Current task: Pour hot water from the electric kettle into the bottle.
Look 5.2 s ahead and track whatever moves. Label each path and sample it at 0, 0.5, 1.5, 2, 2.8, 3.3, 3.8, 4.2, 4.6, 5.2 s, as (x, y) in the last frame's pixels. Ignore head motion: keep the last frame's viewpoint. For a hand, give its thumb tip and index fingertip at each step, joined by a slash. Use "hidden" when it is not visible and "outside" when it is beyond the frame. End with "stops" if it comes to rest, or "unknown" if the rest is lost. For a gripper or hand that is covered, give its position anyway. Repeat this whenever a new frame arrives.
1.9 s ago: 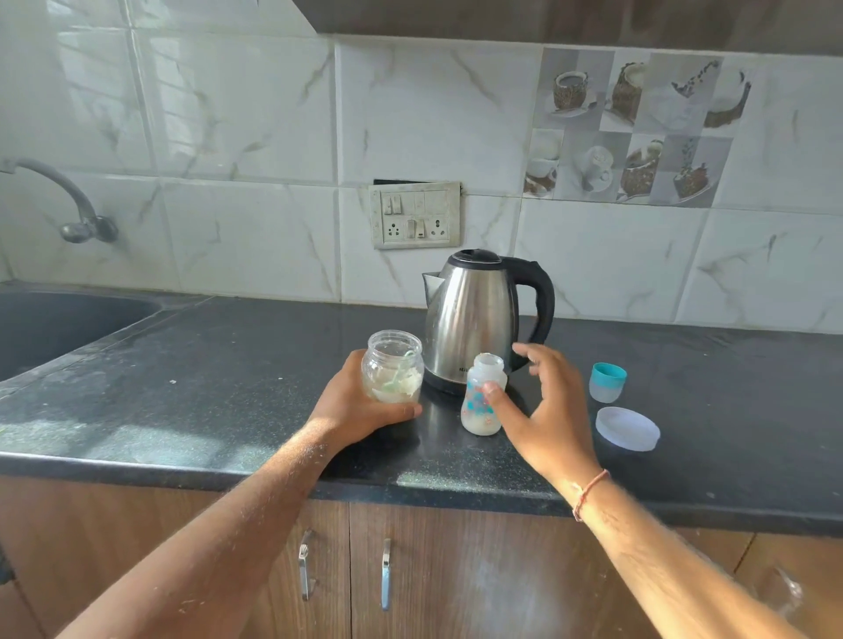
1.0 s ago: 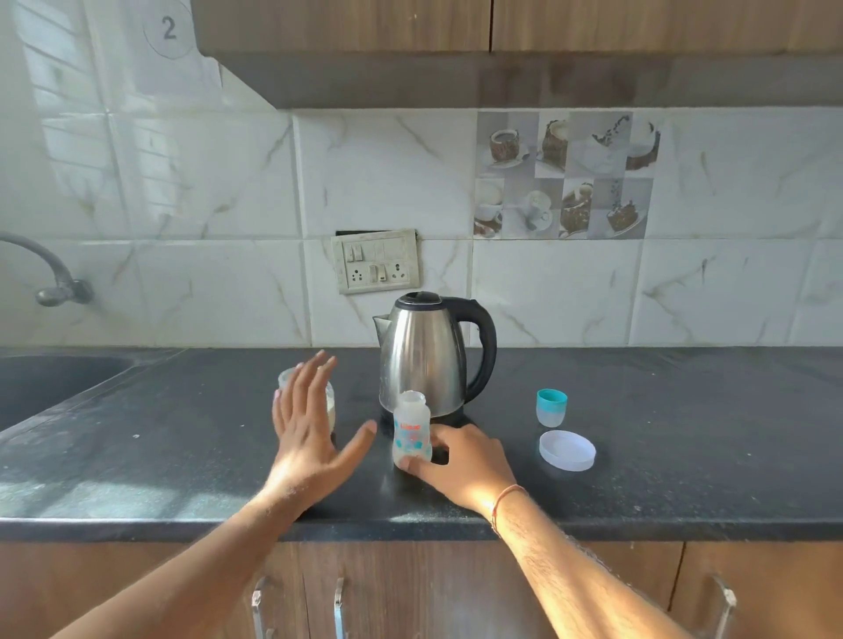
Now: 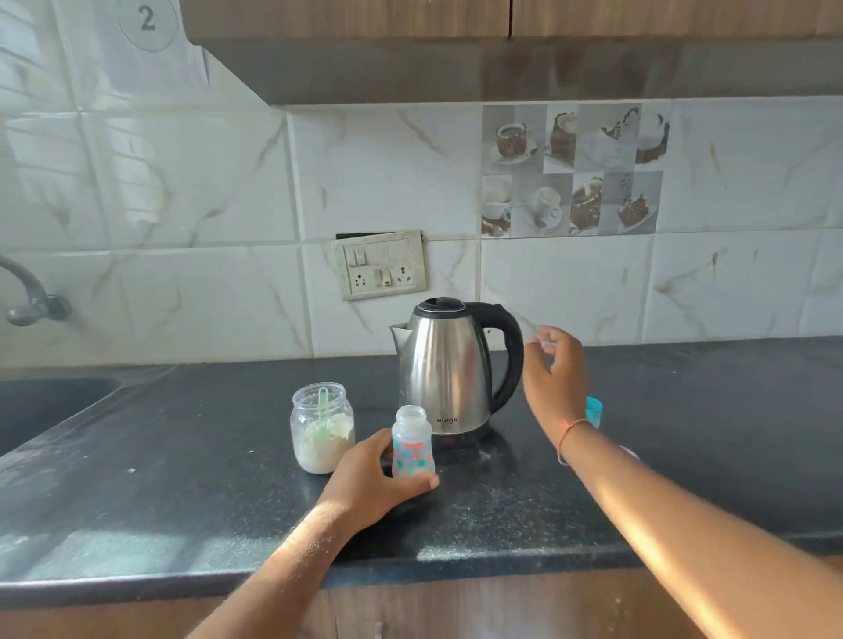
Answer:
baby bottle: (412, 448) (412, 446) (390, 430) (384, 433) (373, 438) (368, 443) (362, 450) stops
steel electric kettle: (447, 369) (445, 371) (500, 406) (487, 399) (471, 401) (466, 402) (458, 403) stops
left hand: (435, 482)/(414, 447) (435, 479)/(413, 443) (410, 438)/(399, 429) (399, 442)/(393, 429) (397, 444)/(387, 437) (393, 437)/(380, 426) (387, 443)/(374, 427) stops
right hand: (531, 340)/(533, 334) (514, 302)/(494, 343) (567, 299)/(567, 350) (511, 268)/(526, 320) (485, 265)/(504, 315) (475, 268)/(492, 315) (458, 268)/(476, 317) stops

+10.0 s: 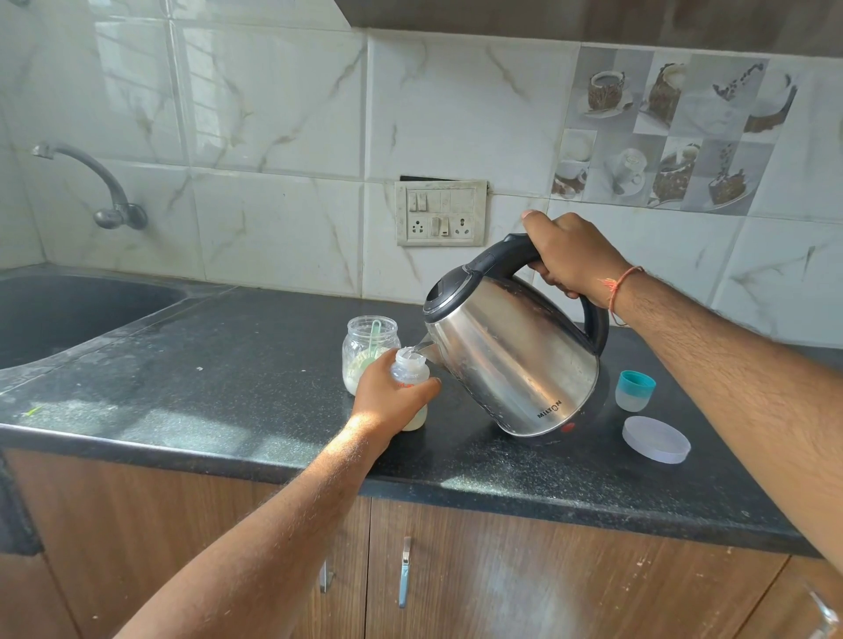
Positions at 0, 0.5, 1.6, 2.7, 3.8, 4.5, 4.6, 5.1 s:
steel electric kettle: (511, 352) (511, 351) (511, 351) (511, 352) (523, 351) (564, 363) (558, 364) (534, 354)
right hand: (528, 215)/(539, 267) (528, 215)/(537, 267) (528, 215)/(540, 266) (528, 216)/(536, 265) (557, 216)/(560, 267) (662, 277)/(642, 310) (663, 285)/(641, 316) (638, 300)/(618, 321)

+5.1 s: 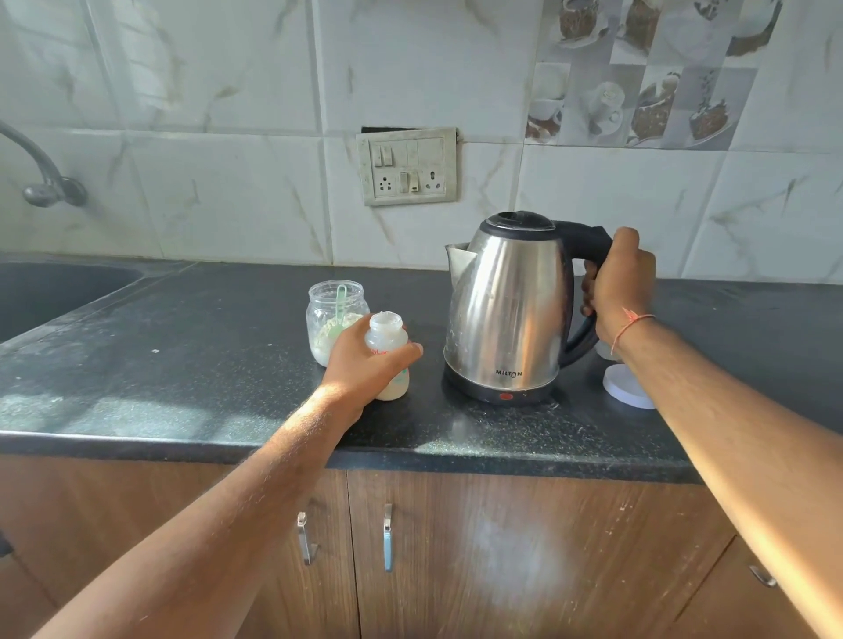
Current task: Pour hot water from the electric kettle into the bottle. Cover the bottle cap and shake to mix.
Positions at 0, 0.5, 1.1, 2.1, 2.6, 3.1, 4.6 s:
baby bottle: (387, 356) (395, 356) (411, 356) (454, 364) (457, 364) (456, 363) (456, 372)
steel electric kettle: (508, 308) (482, 288) (485, 278) stops
teal and clear bottle cap: (605, 349) (605, 349) (605, 349) (639, 340) (632, 321) (521, 318) (473, 316)
left hand: (419, 347)/(402, 332) (423, 349)/(410, 334) (441, 356)/(426, 347) (483, 388)/(447, 357) (488, 391)/(453, 364) (476, 390)/(456, 361) (460, 397)/(459, 366)
right hand: (617, 243)/(596, 267) (573, 232)/(552, 253) (595, 226)/(567, 253) (605, 339)/(626, 310) (580, 332)/(596, 298) (482, 340)/(491, 297) (453, 338)/(468, 302)

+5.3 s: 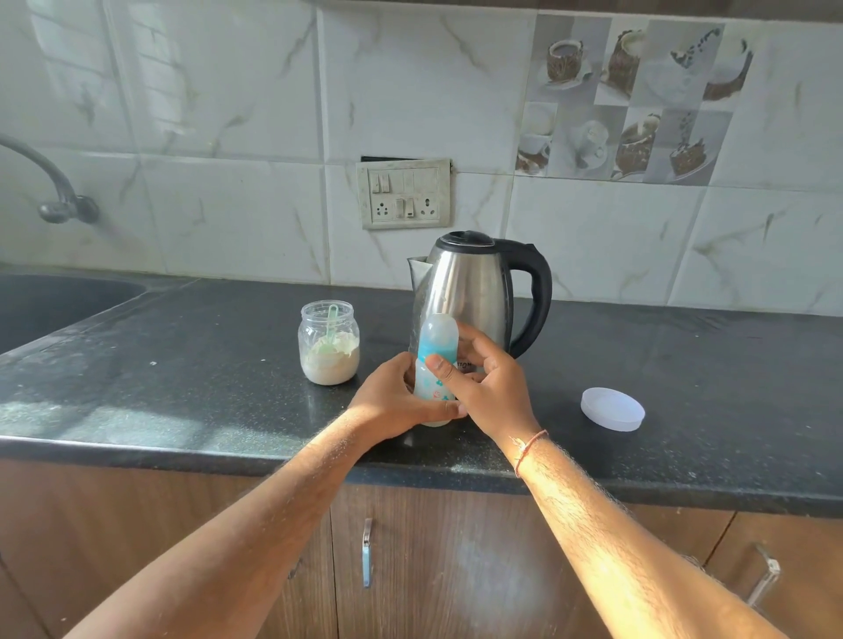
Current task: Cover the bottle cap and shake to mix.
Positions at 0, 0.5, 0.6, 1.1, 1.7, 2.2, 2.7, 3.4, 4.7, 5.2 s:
baby bottle: (436, 389) (431, 390) (431, 389) (434, 390) (435, 390) (435, 390) (440, 389) (441, 392) (449, 389) (466, 383)
teal and clear bottle cap: (439, 339) (436, 341) (437, 339) (437, 341) (438, 340) (439, 340) (443, 338) (445, 343) (452, 343) (505, 344)
left hand: (466, 413)/(436, 379) (472, 415)/(443, 376) (469, 418)/(452, 385) (474, 424)/(440, 381) (470, 425)/(444, 383) (473, 422)/(445, 380) (442, 425)/(444, 393) (457, 435)/(453, 408) (460, 435)/(461, 405) (459, 446)/(447, 372)
right hand: (434, 355)/(450, 320) (430, 358)/(445, 323) (433, 356)/(444, 321) (433, 356)/(445, 324) (434, 356)/(447, 324) (435, 358)/(446, 325) (440, 351)/(449, 321) (434, 361)/(440, 329) (414, 388)/(459, 298) (472, 343)/(525, 324)

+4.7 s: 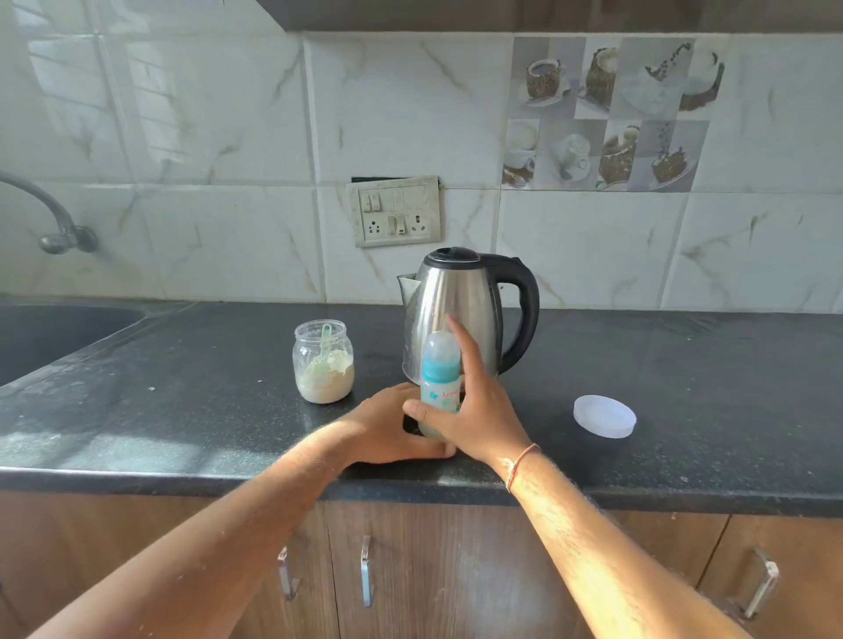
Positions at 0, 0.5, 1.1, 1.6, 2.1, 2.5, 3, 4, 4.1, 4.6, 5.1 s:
baby bottle: (440, 403) (457, 396) (507, 371) (489, 383) (445, 401) (508, 364) (492, 373) (533, 367) (476, 391) (494, 379) (545, 371)
teal and clear bottle cap: (441, 357) (494, 356) (558, 360) (533, 355) (468, 354) (559, 349) (541, 351) (589, 374) (514, 353) (541, 356) (597, 384)
left hand: (454, 448)/(454, 418) (452, 459)/(440, 385) (449, 456)/(438, 382) (454, 446)/(443, 404) (453, 433)/(440, 430) (451, 423)/(440, 418) (457, 459)/(439, 391) (452, 451)/(439, 389) stops
right hand: (406, 403)/(446, 314) (462, 356)/(513, 335) (510, 345)/(552, 346) (492, 348)/(539, 333) (427, 387)/(472, 325) (504, 352)/(558, 334) (494, 350)/(541, 341) (541, 345)/(568, 356) (487, 360)/(522, 345) (503, 352)/(539, 346) (547, 346)/(577, 361)

